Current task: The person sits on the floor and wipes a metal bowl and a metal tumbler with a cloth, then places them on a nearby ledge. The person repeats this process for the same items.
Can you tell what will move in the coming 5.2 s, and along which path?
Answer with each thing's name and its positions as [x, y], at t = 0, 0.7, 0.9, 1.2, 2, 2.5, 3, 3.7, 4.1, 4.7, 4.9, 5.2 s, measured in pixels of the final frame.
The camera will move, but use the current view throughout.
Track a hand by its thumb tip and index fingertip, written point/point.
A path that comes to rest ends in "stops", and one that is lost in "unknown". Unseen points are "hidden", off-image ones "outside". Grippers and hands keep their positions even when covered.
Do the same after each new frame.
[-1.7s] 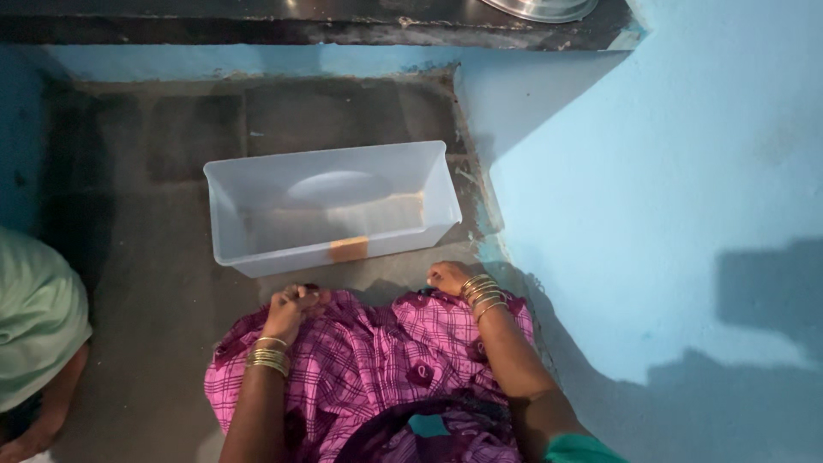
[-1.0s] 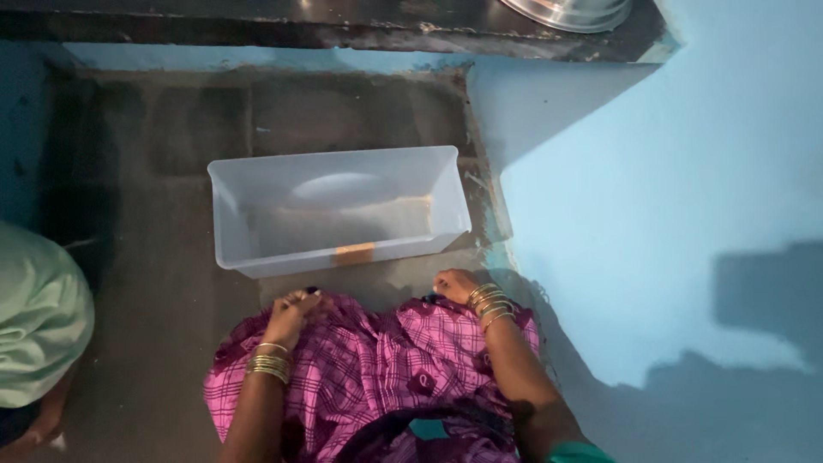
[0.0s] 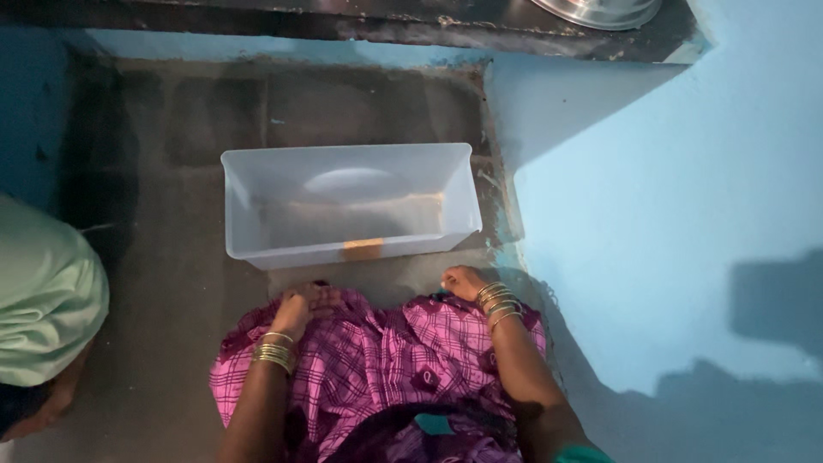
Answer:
steel bowl: [599, 12] [599, 12] [599, 12] [599, 12] [599, 12] [599, 12] [599, 12] [599, 12] [599, 12] [599, 12] [599, 12] [583, 23]
left hand: [315, 287]/[326, 291] [314, 288]/[316, 286] [312, 291]/[313, 284] [322, 290]/[321, 286] [341, 362]/[329, 329] [395, 325]/[388, 321] [432, 372]/[450, 328] [421, 362]/[427, 322] [380, 324]/[372, 295] [353, 287]/[353, 286] stops
right hand: [440, 284]/[441, 280] [438, 283]/[440, 278] [440, 282]/[442, 278] [435, 281]/[435, 274] [346, 377]/[315, 346] [380, 297]/[381, 294] [374, 333]/[365, 311] [362, 326]/[358, 314] [394, 311]/[392, 299] [572, 68]/[604, 19] [577, 62]/[597, 14] [586, 65]/[597, 29]

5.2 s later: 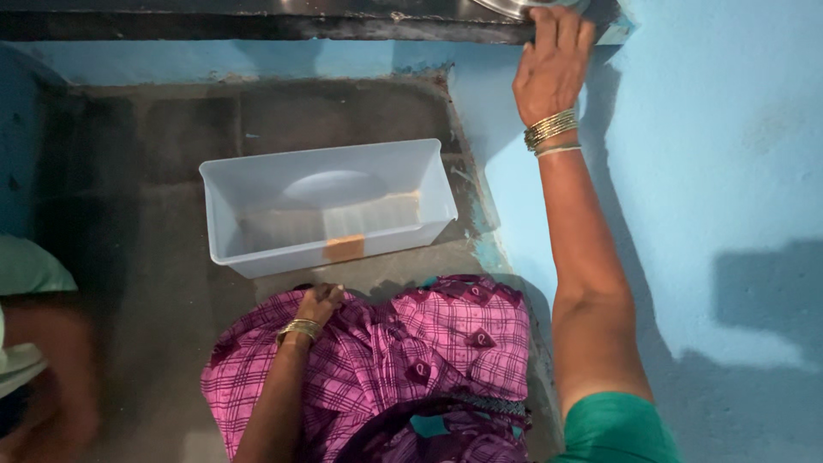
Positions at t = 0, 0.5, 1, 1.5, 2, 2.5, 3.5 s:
steel bowl: [517, 6] [544, 64] [439, 181] [380, 204] [378, 220] [375, 216] [380, 196]
right hand: [532, 49]/[536, 15] [600, 77]/[599, 78] [523, 174]/[527, 179] [420, 201]/[420, 202] [413, 227]/[411, 225] [413, 226]/[409, 214] [416, 183]/[412, 171]

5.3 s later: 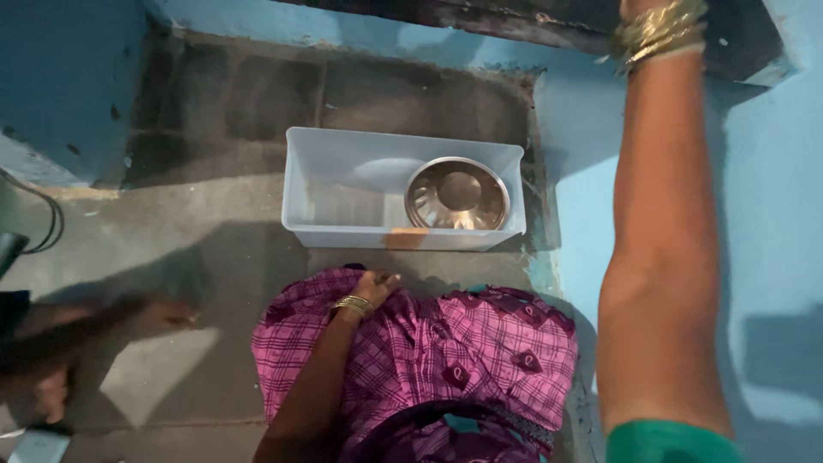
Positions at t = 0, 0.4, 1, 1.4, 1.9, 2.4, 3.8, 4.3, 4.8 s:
steel bowl: [457, 197] [457, 197] [457, 197] [457, 197] [457, 197] [457, 197] [443, 204] [455, 216] [460, 239]
steel mixer jar with black base and handle: hidden hidden [421, 58] [343, 152] [333, 191] [329, 192] [332, 206] stops
left hand: [397, 278]/[393, 277] [397, 283]/[392, 283] [397, 285]/[393, 283] [399, 284]/[396, 282] [405, 290]/[402, 289] [407, 292]/[402, 289] [399, 287]/[396, 286] [389, 279]/[392, 280] [382, 278]/[383, 278]

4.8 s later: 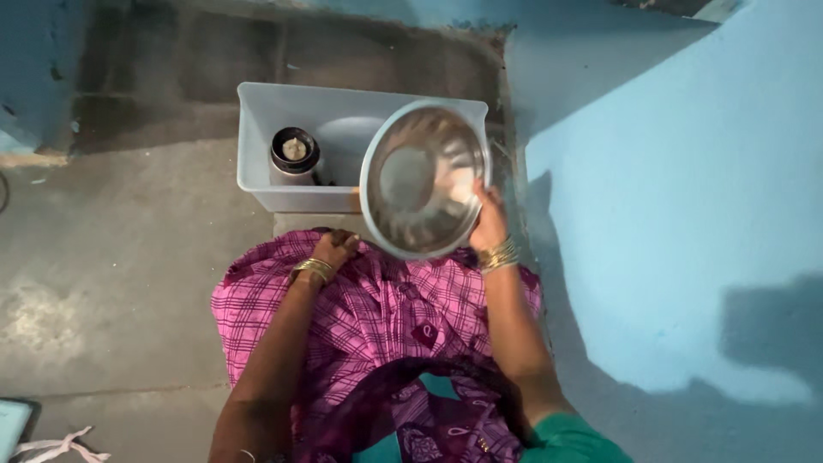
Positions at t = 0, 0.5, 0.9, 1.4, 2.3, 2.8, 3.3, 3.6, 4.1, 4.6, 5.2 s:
steel bowl: [423, 180] [402, 217] [380, 241] [364, 242] [428, 276] [421, 266] [371, 211] [362, 197] [409, 220] [398, 229] [393, 211]
left hand: [356, 238]/[357, 239] [376, 272]/[368, 232] [409, 303]/[434, 262] [414, 297]/[424, 245] [411, 303]/[421, 292] [394, 295]/[397, 291] [280, 209]/[321, 194] [295, 214]/[340, 190] [362, 264]/[364, 280] [328, 230]/[322, 198] [341, 222]/[328, 182]
right hand: [481, 184]/[474, 183] [461, 209]/[443, 204] [441, 222]/[430, 213] [427, 218]/[418, 210] [433, 234]/[437, 233] [435, 207]/[435, 214] [425, 213]/[433, 181] [365, 264]/[366, 220] [457, 188]/[427, 172] [458, 211]/[450, 163] [445, 174]/[421, 157]

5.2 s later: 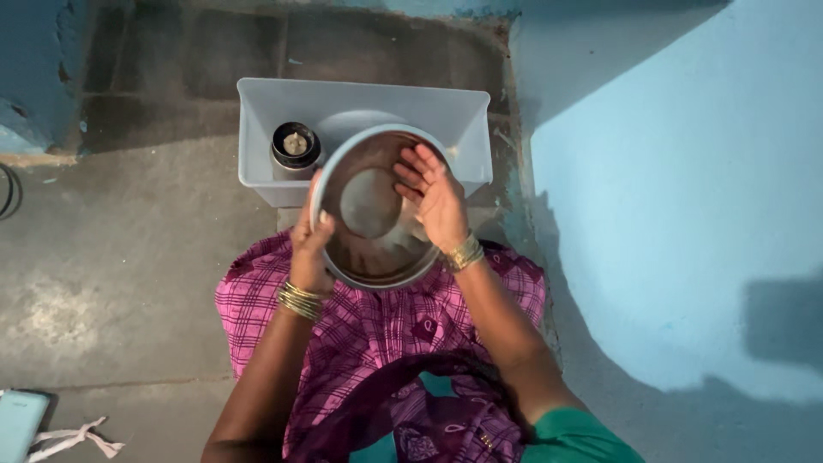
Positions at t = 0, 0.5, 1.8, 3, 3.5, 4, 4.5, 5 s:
steel bowl: [381, 206] [377, 211] [385, 186] [389, 275] [373, 205] [364, 200] [395, 214] [387, 217]
left hand: [336, 218]/[323, 178] [335, 223]/[323, 182] [349, 224]/[316, 180] [356, 269]/[373, 233] [330, 242]/[311, 184] [313, 223]/[302, 181] [330, 226]/[330, 202] [334, 234]/[324, 192]
right hand: [443, 168]/[418, 152] [396, 219]/[386, 210] [343, 267]/[334, 238] [359, 226]/[341, 202] [417, 189]/[419, 190] [416, 164]/[438, 126] [402, 167]/[380, 166] [370, 191]/[362, 188]

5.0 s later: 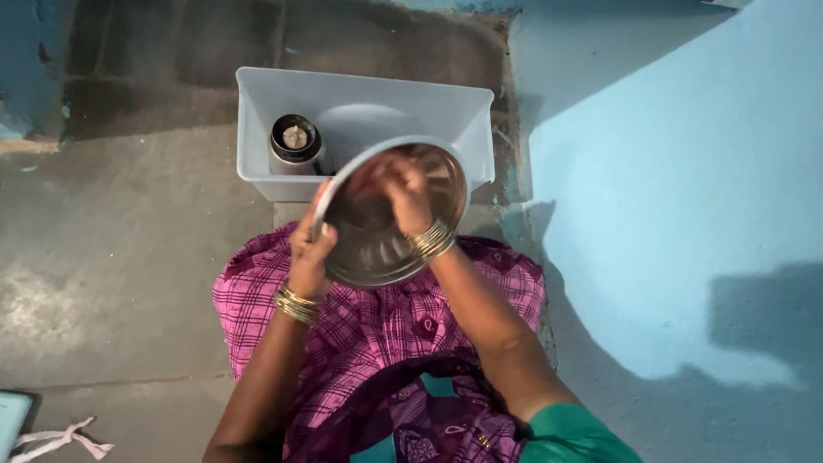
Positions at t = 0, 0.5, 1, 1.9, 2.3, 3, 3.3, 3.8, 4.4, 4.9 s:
steel bowl: [390, 211] [344, 186] [372, 202] [373, 200] [333, 176] outside outside outside stops
left hand: [336, 227]/[325, 184] [246, 214]/[290, 190] [289, 208]/[335, 192] [323, 252]/[353, 227] [247, 205]/[282, 173] [309, 205]/[340, 201] [324, 210]/[350, 210] [331, 211]/[353, 208] [364, 216]/[380, 214] [358, 215]/[376, 211]
right hand: [372, 184]/[363, 181] [376, 256]/[371, 250] [458, 186]/[443, 169] [449, 166]/[424, 136] [430, 209]/[428, 178] [673, 65]/[679, 46] outside outside [392, 123]/[386, 94] [296, 182]/[282, 134]

